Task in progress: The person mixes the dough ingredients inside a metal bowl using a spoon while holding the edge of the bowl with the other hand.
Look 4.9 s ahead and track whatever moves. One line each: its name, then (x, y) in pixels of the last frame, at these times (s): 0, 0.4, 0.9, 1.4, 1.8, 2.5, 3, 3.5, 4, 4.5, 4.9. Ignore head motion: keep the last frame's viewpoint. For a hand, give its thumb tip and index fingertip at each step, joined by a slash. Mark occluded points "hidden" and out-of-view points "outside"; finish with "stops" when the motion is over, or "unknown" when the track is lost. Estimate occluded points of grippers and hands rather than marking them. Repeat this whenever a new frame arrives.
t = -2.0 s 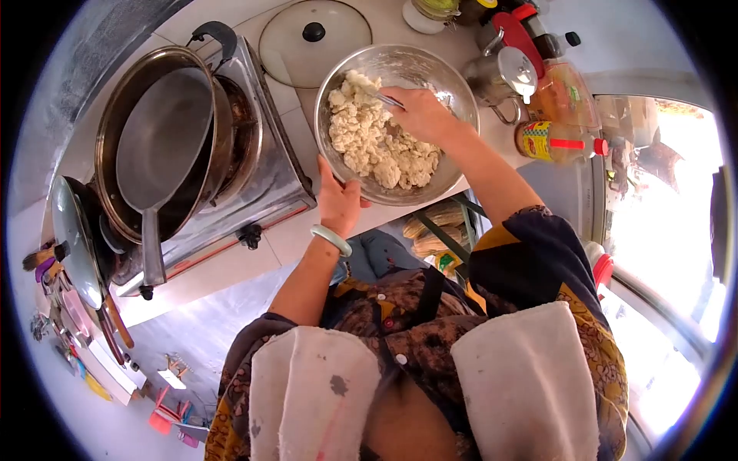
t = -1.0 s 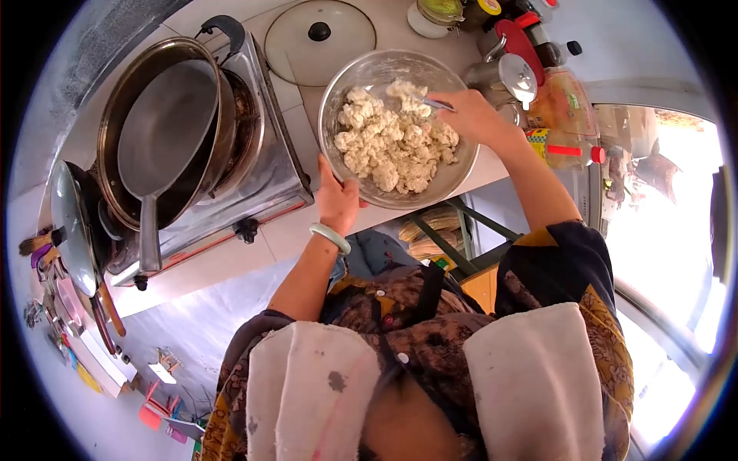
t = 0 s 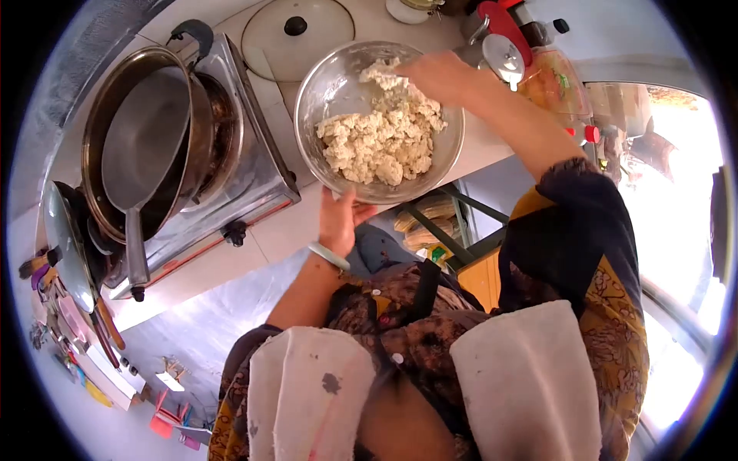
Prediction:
metal spoon: (399, 73) (424, 107) (369, 102) (396, 78) (433, 102) (406, 96) (416, 83) (433, 120) (403, 134) (420, 90) (418, 118)
shaggy dough: (381, 138) (378, 142) (371, 147) (379, 144) (379, 145) (372, 149) (378, 146) (380, 149) (367, 151) stops
left hand: (351, 187)/(345, 178) (355, 188)/(364, 184) (365, 195)/(376, 195) stops
right hand: (418, 80)/(399, 69) (442, 127)/(433, 122) (377, 112)/(364, 97) (425, 89)/(400, 77) (435, 114)/(439, 98) (405, 109)/(408, 95) (435, 99)/(418, 81) (443, 131)/(439, 123) (414, 147)/(400, 128) (443, 102)/(431, 96) (440, 126)/(422, 114)

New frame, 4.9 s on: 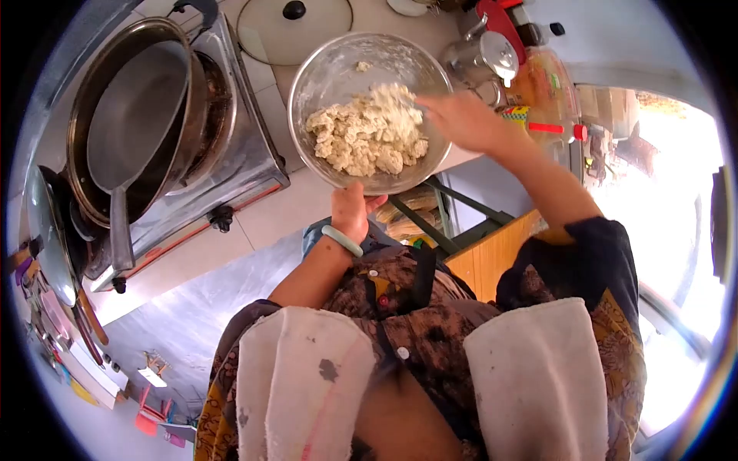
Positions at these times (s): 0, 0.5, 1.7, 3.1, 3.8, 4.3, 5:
metal spoon: (415, 106) (439, 120) (434, 97) (433, 138) (408, 130) (415, 135) (423, 90)
shaggy dough: (367, 133) (370, 134) (358, 122) (355, 124) (354, 122) (352, 122) (350, 117)
right hand: (437, 116)/(419, 103) (448, 125)/(441, 120) (444, 102)/(441, 98) (438, 140)/(431, 132) (417, 130)/(410, 124) (423, 134)/(417, 129) (432, 104)/(428, 99)

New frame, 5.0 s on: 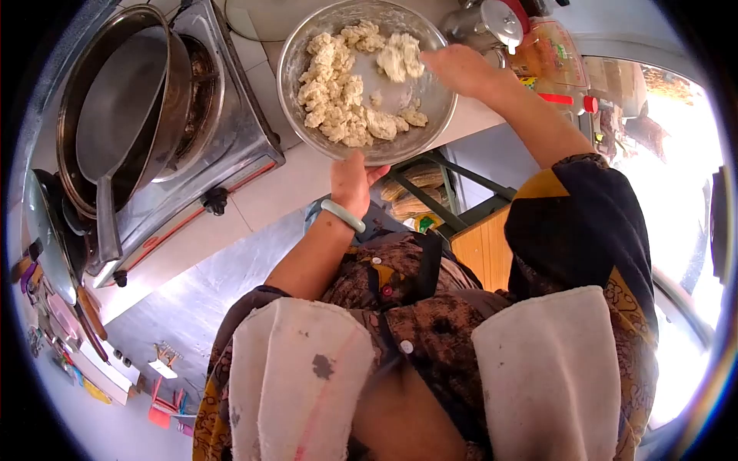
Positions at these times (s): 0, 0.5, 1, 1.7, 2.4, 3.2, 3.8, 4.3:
metal spoon: (422, 58) (417, 46) (421, 41) (423, 108) (431, 106) (434, 77) (398, 108) (433, 87)
right hand: (432, 72)/(428, 67) (433, 55)/(431, 53) (436, 47)/(436, 47) (433, 113)/(422, 106) (441, 109)/(433, 102) (442, 85)/(435, 77) (399, 97)/(395, 99) (439, 94)/(435, 86)

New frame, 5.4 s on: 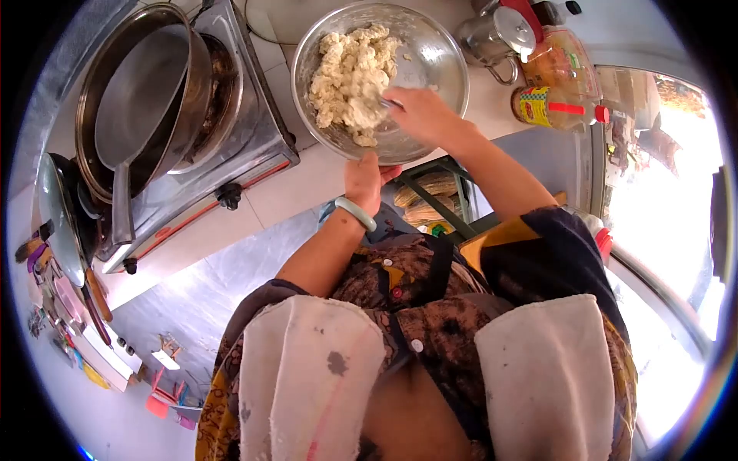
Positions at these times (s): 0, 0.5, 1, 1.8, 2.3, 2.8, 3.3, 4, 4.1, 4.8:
metal spoon: (387, 103) (418, 102) (436, 65) (366, 74) (391, 107) (306, 77) (387, 92) (416, 92) (423, 92) (411, 103)
shaggy dough: (352, 81) (364, 76) (364, 66) (343, 72) (352, 84) (343, 101) (371, 85) (380, 85) (384, 85) (388, 85)
left hand: (374, 149)/(385, 150) (370, 148)/(380, 147) (338, 148)/(318, 133) (337, 147)/(308, 126) stops
right hand: (392, 106)/(389, 98) (424, 111)/(423, 102) (444, 75)/(445, 68) (384, 93)/(381, 84) (417, 121)/(405, 106) (332, 67)/(329, 64) (417, 97)/(403, 94) (427, 101)/(425, 94) (439, 104)/(438, 94) (419, 111)/(419, 114)

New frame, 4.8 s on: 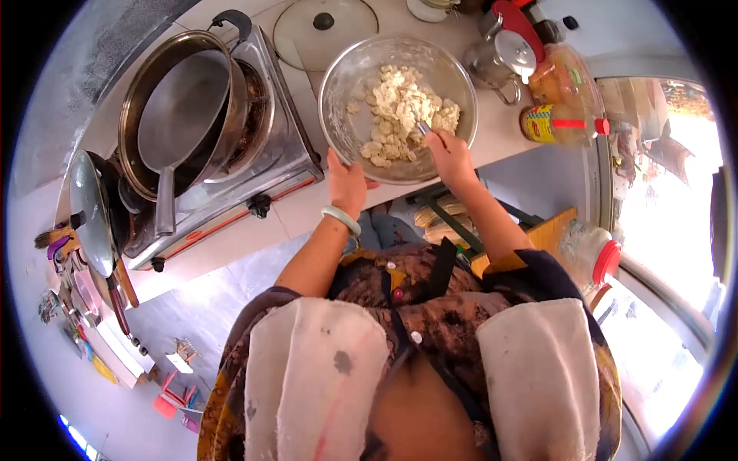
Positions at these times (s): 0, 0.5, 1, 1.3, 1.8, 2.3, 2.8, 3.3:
metal spoon: (423, 127) (427, 126) (427, 132) (436, 129) (433, 123) (434, 98) (457, 118) (420, 160)
shaggy dough: (402, 111) (400, 110) (398, 110) (397, 110) (399, 110) (397, 112) (401, 113) (380, 118)
left hand: (357, 162)/(331, 148) (357, 165)/(335, 149) (357, 164)/(335, 149) (356, 163)/(342, 147) (356, 163)/(340, 147) (355, 162)/(341, 149) (357, 164)/(343, 155) (357, 165)/(350, 160)
right hand: (430, 134)/(431, 137) (437, 139)/(433, 147) (432, 140)/(434, 139) (444, 141)/(445, 139) (439, 134)/(444, 129) (437, 103)/(443, 105) (458, 118)/(471, 126) (423, 153)/(415, 169)

